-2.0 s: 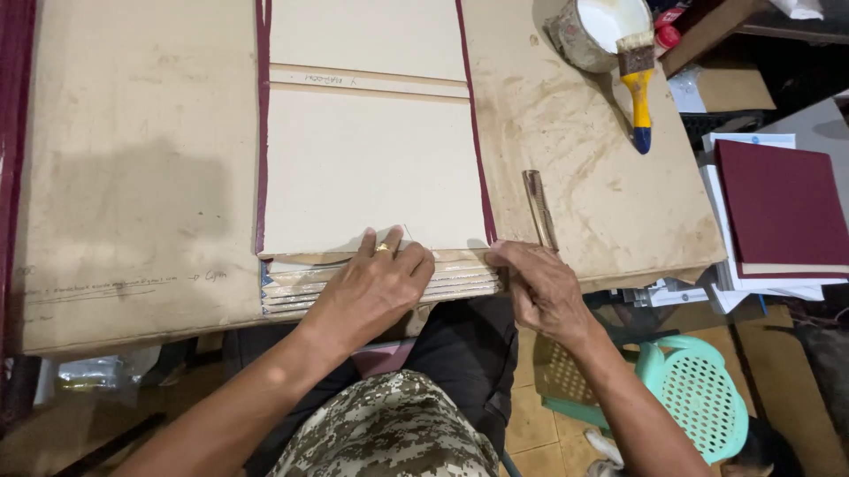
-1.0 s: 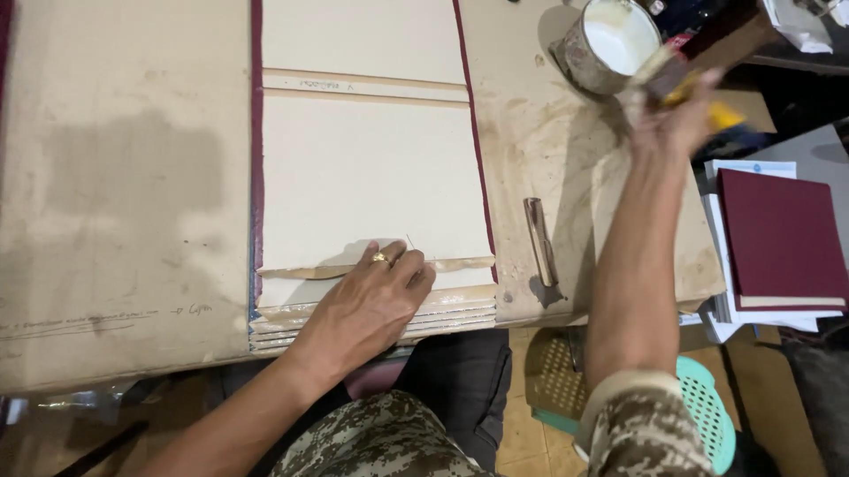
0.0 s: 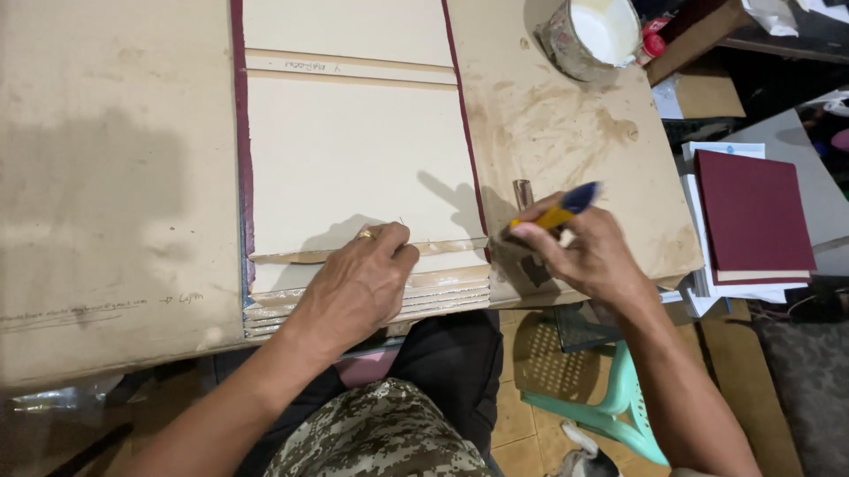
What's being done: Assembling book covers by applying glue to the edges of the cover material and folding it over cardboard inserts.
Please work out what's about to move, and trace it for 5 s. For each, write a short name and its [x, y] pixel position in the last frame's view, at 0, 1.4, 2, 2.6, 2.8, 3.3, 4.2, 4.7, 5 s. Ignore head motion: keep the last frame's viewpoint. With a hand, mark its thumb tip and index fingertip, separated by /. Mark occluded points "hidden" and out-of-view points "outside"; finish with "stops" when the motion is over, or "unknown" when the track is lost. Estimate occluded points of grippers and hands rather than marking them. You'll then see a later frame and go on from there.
yellow and blue glue brush: [549, 217] [411, 249] [524, 209] [545, 236] [481, 277] [295, 313] [283, 295] [600, 202] [642, 112]
maroon book cover with cream boards: [350, 69] [311, 78] [330, 75] [336, 95] [330, 92] [320, 97] [326, 94] [343, 85] [354, 91]
left hand: [395, 267]/[402, 269] [257, 225]/[275, 218] [243, 232]/[256, 206] [266, 244]/[225, 185] [266, 247]/[255, 192] [270, 249]/[257, 194] [250, 246]/[251, 199] [258, 233]/[254, 191] [253, 240]/[238, 194]
right hand: [517, 235]/[514, 223] [390, 250]/[390, 237] [517, 181]/[507, 200] [520, 236]/[514, 224] [462, 281]/[465, 268] [297, 318]/[305, 305] [280, 302]/[285, 302] [596, 211]/[582, 196] [665, 107]/[645, 113]

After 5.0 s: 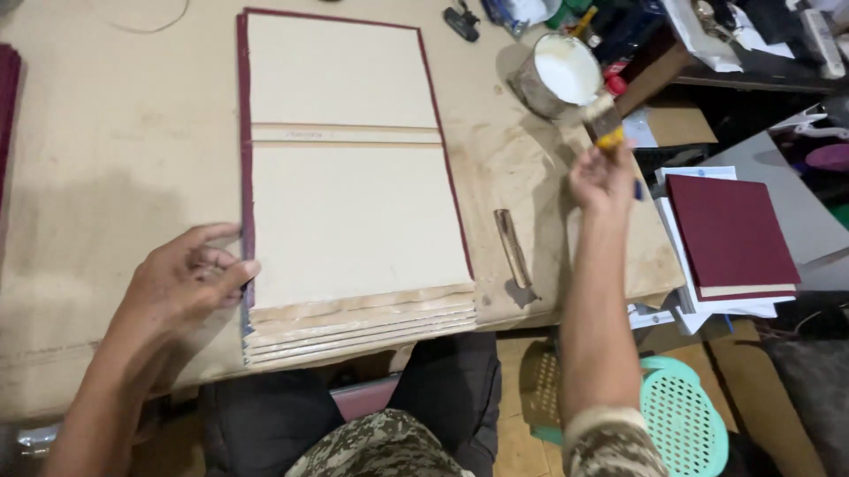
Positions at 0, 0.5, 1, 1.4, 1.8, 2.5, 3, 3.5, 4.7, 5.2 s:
yellow and blue glue brush: [612, 140] [589, 129] stops
bamboo folding stick: [512, 248] [512, 248] hidden hidden hidden hidden hidden [511, 242] [483, 280] [458, 269]
maroon book cover with cream boards: [345, 135] [347, 134] [345, 136] [339, 138] [352, 98] [373, 243] [320, 115] [315, 102] [323, 101] [324, 104]
left hand: [256, 268]/[243, 228] [244, 263]/[234, 248] [246, 257]/[241, 246] [254, 273]/[248, 235] [241, 257]/[225, 250] [153, 252]/[159, 218] [252, 235]/[209, 179] [401, 259]/[390, 201] [440, 234]/[409, 183] [410, 243]/[398, 197]
right hand: [631, 135]/[615, 141] [489, 232]/[487, 232] [478, 242]/[484, 227] [460, 252]/[456, 238] [456, 232]/[470, 237] [550, 201]/[549, 183] [444, 206]/[448, 214] [498, 236]/[529, 225] [480, 283]/[479, 270] [460, 275]/[452, 260]

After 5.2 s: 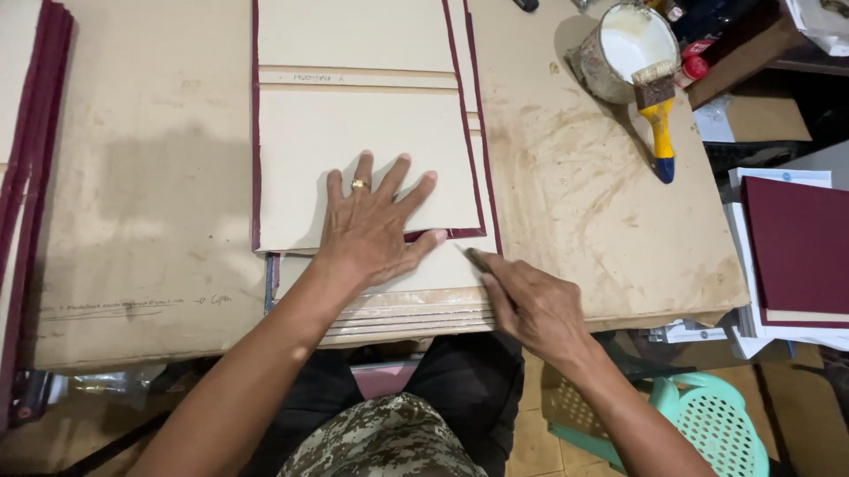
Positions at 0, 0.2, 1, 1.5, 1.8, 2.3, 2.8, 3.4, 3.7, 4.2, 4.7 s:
bamboo folding stick: [487, 269] [471, 241] [457, 224] [431, 237] [439, 209] [365, 258] [296, 263] [273, 253] [498, 212] hidden hidden
maroon book cover with cream boards: [358, 80] [355, 80] [342, 83] [333, 90] [329, 87] [331, 97] [328, 94] [341, 92] [341, 85] [329, 108] [331, 190]
left hand: [437, 237]/[430, 185] [432, 228]/[429, 186] [389, 234]/[402, 200] [342, 248]/[349, 201] [334, 238]/[350, 203] [282, 253]/[295, 209] [267, 246]/[292, 199] [267, 247]/[281, 196] [264, 248]/[281, 194] [248, 243]/[261, 198] [165, 143]/[136, 111]
right hand: [488, 277]/[482, 260] [467, 254]/[467, 241] [447, 237]/[450, 219] [420, 255]/[427, 255] [426, 225]/[433, 208] [348, 271]/[358, 257] [297, 282]/[290, 244] [273, 271]/[279, 237] [488, 222]/[498, 208] [501, 247]/[473, 190] [383, 149]/[394, 124]

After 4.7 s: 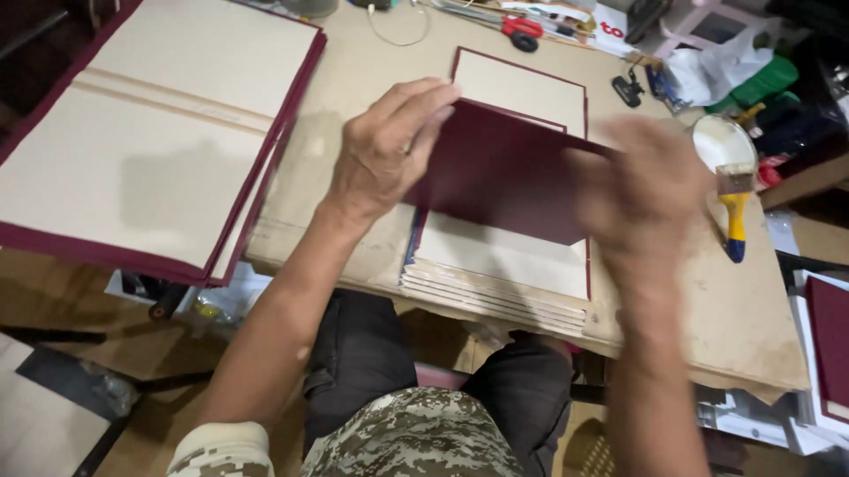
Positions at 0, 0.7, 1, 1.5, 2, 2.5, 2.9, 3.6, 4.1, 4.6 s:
maroon book cover with cream boards: [511, 172] [526, 173] [482, 216] [521, 147] [511, 143] stops
maroon book cover with cream boards: [172, 101] [172, 101] [172, 101] [176, 115] [192, 155] [170, 95] [153, 105] [174, 114] stops
maroon book cover with cream boards: hidden hidden hidden hidden [0, 215] [131, 145] [109, 157] [163, 276] stops
left hand: [447, 113]/[456, 89] [373, 208]/[384, 182] [178, 310]/[155, 252] [165, 285]/[172, 269] [193, 248]/[232, 224] [228, 89]/[215, 90] [249, 120]/[205, 93] [204, 77]/[200, 79] [224, 85]/[256, 71] [214, 99]/[267, 79]
right hand: [576, 144]/[604, 124] [658, 163]/[715, 126] [620, 277]/[609, 268] [546, 277]/[559, 239] [418, 295]/[410, 276] [295, 100]/[291, 119] [287, 94]/[282, 104] [278, 101]/[271, 109] [285, 111]/[300, 140] [280, 113]/[282, 127]

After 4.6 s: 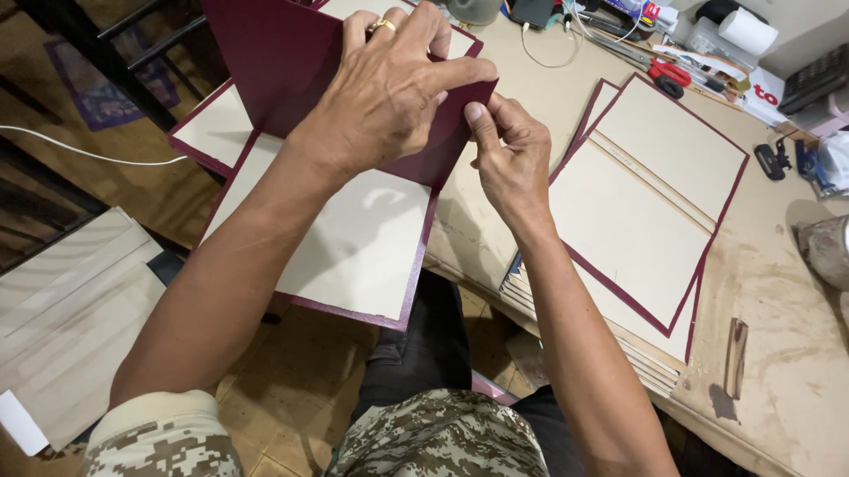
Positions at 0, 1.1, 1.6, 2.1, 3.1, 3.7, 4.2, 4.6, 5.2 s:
maroon book cover with cream boards: [348, 86] [342, 93] [359, 97] [360, 104] [370, 96] [372, 111] [374, 122] [374, 122] [377, 90]
maroon book cover with cream boards: [334, 219] [334, 219] [334, 219] [334, 219] [356, 131] [350, 130] [324, 179] [332, 168] [315, 144]
left hand: [426, 82]/[480, 75] [461, 83]/[477, 80] [366, 35]/[368, 41] unknown
right hand: [471, 106]/[462, 118] [466, 114]/[457, 117] [462, 105]/[481, 113] [468, 73]/[478, 89] [480, 173]/[473, 129] [469, 133]/[484, 174] [418, 243]/[404, 238] [478, 162]/[503, 145] [451, 126]/[482, 113]

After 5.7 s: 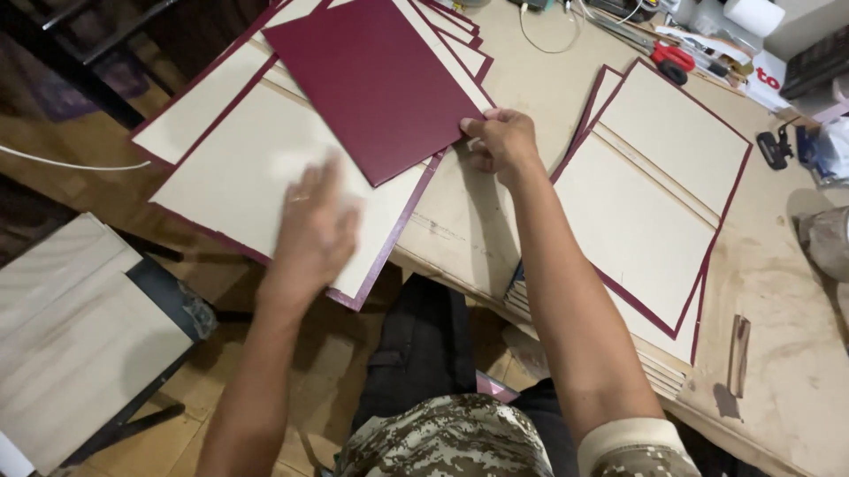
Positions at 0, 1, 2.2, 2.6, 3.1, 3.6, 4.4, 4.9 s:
maroon book cover with cream boards: [375, 82] [597, 207] [569, 254] [582, 241] [563, 244] [413, 173] [374, 128] [433, 121]
maroon book cover with cream boards: [312, 146] [312, 146] [312, 146] [312, 146] [312, 146] [312, 146] [320, 116] [403, 130]
maroon book cover with cream boards: [206, 99] [206, 99] [206, 99] [206, 99] [206, 99] [206, 99] [206, 99] [272, 144]
left hand: [359, 214]/[340, 157] [650, 163]/[684, 142] [644, 192]/[669, 173] [658, 195]/[739, 145] [677, 217]/[680, 195] [246, 313]/[232, 245] [304, 244]/[316, 208] [421, 179]/[421, 167]
right hand: [463, 124]/[483, 118] [667, 190]/[648, 177] [654, 220]/[633, 210] [652, 221]/[631, 216] [653, 234]/[627, 261] [406, 307]/[396, 312] [453, 162]/[446, 160] [528, 117]/[521, 94]

